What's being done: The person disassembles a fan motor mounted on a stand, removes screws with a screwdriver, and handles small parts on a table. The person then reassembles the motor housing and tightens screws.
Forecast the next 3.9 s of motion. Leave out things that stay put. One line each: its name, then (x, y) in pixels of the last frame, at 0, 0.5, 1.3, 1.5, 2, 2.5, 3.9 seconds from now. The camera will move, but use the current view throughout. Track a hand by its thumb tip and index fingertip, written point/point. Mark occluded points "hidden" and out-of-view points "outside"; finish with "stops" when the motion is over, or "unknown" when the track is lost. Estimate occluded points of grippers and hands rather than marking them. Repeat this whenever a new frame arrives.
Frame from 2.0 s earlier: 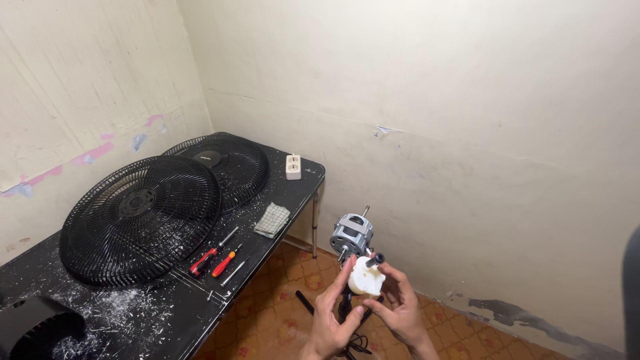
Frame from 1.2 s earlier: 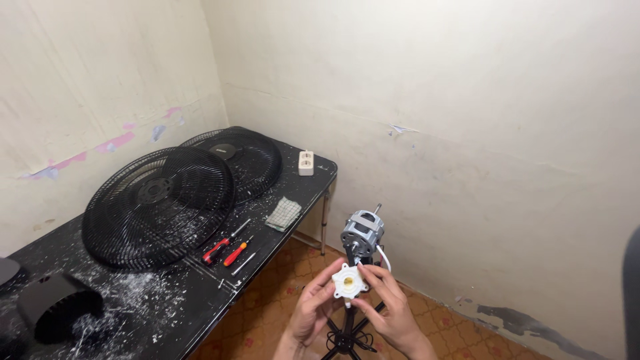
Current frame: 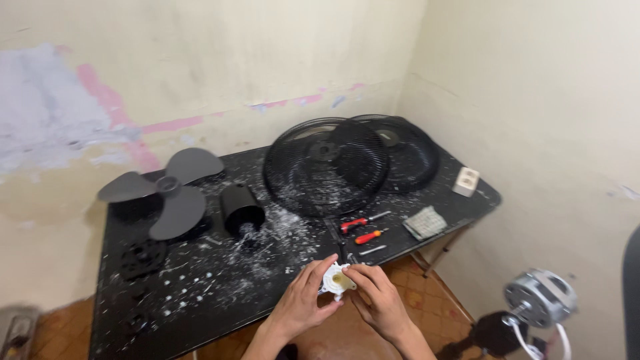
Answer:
white plastic gearbox: (337, 280) (233, 269) (186, 250) (185, 247) (185, 248) (178, 248) (178, 248)
left hand: (340, 303)/(333, 253) (253, 294)/(239, 249) (202, 272)/(185, 241) (201, 271)/(186, 237) (199, 272)/(180, 233) (200, 272)/(177, 234) (221, 237)/(212, 217)
right hand: (351, 293)/(345, 269) (296, 280)/(294, 252) (281, 281)/(282, 265) (281, 281)/(283, 265) (282, 281)/(283, 266) (282, 281)/(284, 265) (333, 280)/(330, 268)

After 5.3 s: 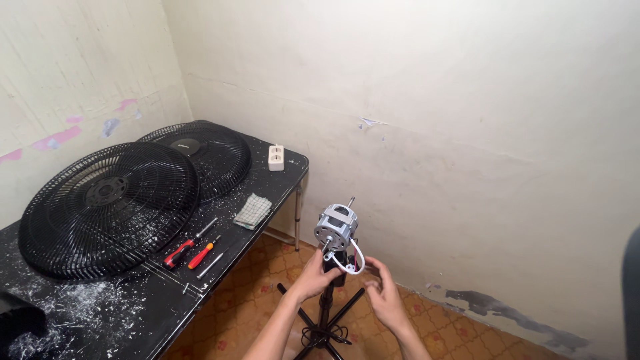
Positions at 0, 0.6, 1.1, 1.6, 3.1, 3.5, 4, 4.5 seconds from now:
left hand: (343, 271)/(332, 244) (320, 254)/(324, 238) (337, 258)/(329, 240) (344, 262)/(334, 245) (337, 254)/(331, 261) (330, 253)/(319, 239) (331, 251)/(307, 196) (352, 246)/(333, 210)
right hand: (367, 281)/(367, 257) (361, 265)/(353, 249) (348, 263)/(344, 257) (351, 262)/(343, 263) (360, 258)/(353, 250) (378, 237)/(372, 232) (370, 254)/(362, 244) (328, 282)/(336, 255)

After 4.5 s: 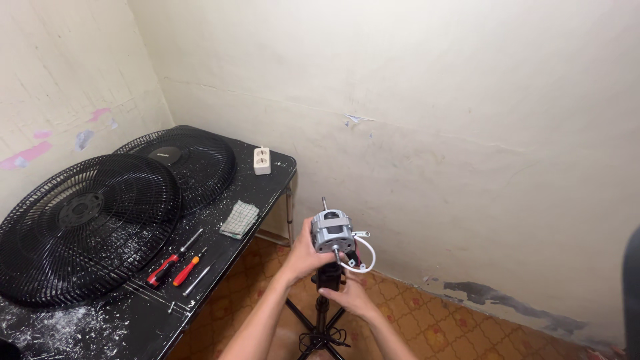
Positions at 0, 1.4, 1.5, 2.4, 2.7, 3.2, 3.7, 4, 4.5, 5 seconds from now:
fan motor on black stand: (331, 235) (283, 249) (283, 252) (280, 239) (287, 241) (285, 245) (281, 250) (283, 252) (286, 260) (286, 260)
small metal pin: (171, 307) (171, 307) (171, 307) (171, 307) (171, 307) (171, 307) (171, 307) (169, 307) (165, 307) (155, 332)
left hand: (342, 256)/(322, 219) (296, 267)/(269, 238) (297, 268)/(272, 238) (301, 264)/(259, 243) (302, 271)/(275, 249) (303, 284)/(275, 252) (188, 308)/(176, 298) (179, 308)/(178, 307) (167, 310)/(169, 306) (165, 324)/(164, 321)
right hand: (321, 292)/(329, 263) (282, 304)/(284, 288) (301, 303)/(306, 266) (291, 255)/(279, 220) (303, 252)/(283, 219) (280, 264)/(286, 224) (281, 263)/(289, 225) (281, 263)/(290, 226) (301, 254)/(312, 220) (280, 296)/(273, 290)

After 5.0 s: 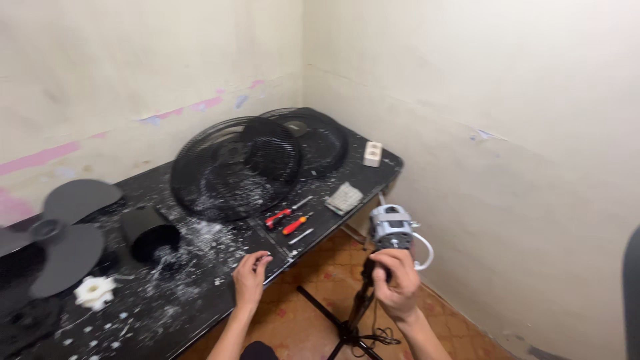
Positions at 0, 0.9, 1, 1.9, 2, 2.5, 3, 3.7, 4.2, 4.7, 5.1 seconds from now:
red and orange screwdriver: (295, 225) (295, 225) (295, 225) (295, 225) (295, 225) (295, 225) (295, 225) (295, 225) (299, 222) (324, 209) (402, 241)
small metal pin: (262, 259) (165, 327) (157, 330) (139, 328) (146, 318) hidden hidden (132, 329) (132, 329) (132, 329) hidden
left hand: (267, 257)/(266, 255) (173, 333)/(169, 327) (164, 337)/(160, 331) (145, 333)/(144, 331) (151, 320)/(151, 319) (168, 319)/(157, 314) (170, 317)/(157, 294) (265, 242)/(266, 239) (296, 231)/(291, 223) (321, 220)/(317, 212) (394, 256)/(394, 244)
right hand: (377, 265)/(375, 257) (188, 314)/(183, 309) (198, 307)/(194, 301) (224, 297)/(219, 291) (224, 297)/(219, 290) (223, 297)/(219, 289) (226, 297)/(221, 288) (327, 276)/(324, 270) (379, 310)/(377, 307) (397, 299)/(393, 292) (423, 261)/(415, 248)

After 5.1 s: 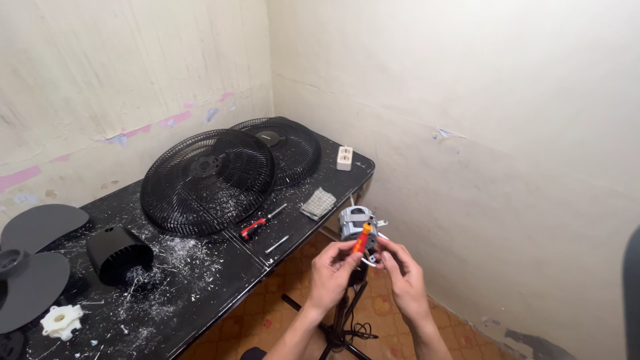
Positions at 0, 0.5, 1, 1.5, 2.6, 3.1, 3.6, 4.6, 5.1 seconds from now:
red and orange screwdriver: (362, 239) (413, 277) (421, 288) (413, 286) (414, 279) (385, 264) (384, 262) (389, 265) (388, 275)
left hand: (358, 254)/(358, 242) (353, 264)/(336, 257) (366, 268)/(355, 241) (370, 245)/(349, 238) (366, 247)/(335, 219) (357, 252)/(345, 241) (354, 252)/(344, 243) (359, 252)/(347, 243) (358, 255)/(344, 243)
right hand: (386, 257)/(379, 244) (415, 281)/(405, 273) (418, 298)/(413, 282) (411, 302)/(408, 286) (421, 288)/(416, 279) (402, 266)/(392, 266) (399, 263)/(390, 263) (398, 268)/(393, 265) (398, 282)/(394, 274)

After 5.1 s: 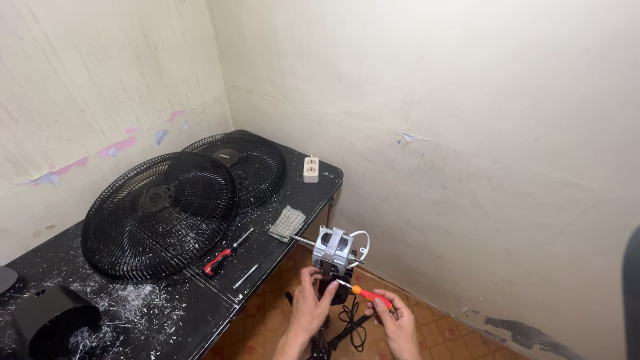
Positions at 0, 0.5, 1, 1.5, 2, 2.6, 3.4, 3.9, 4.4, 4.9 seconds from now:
red and orange screwdriver: (368, 295) (359, 289) (360, 291) (362, 291) (369, 277) (363, 273) (371, 275) stops
left hand: (333, 282)/(318, 270) (327, 278)/(317, 270) (327, 279)/(318, 272) (330, 277)/(324, 271) (316, 267)/(332, 269) (317, 272)/(327, 268) (353, 270)/(328, 262) stops
right hand: (379, 302)/(374, 293) (371, 293)/(363, 285) (370, 294)/(364, 288) (361, 296)/(358, 293) (369, 277)/(368, 288) (367, 279)/(365, 269) (388, 262)/(390, 288) (377, 280)/(382, 276) (391, 269)/(385, 295) (380, 287)/(383, 276)

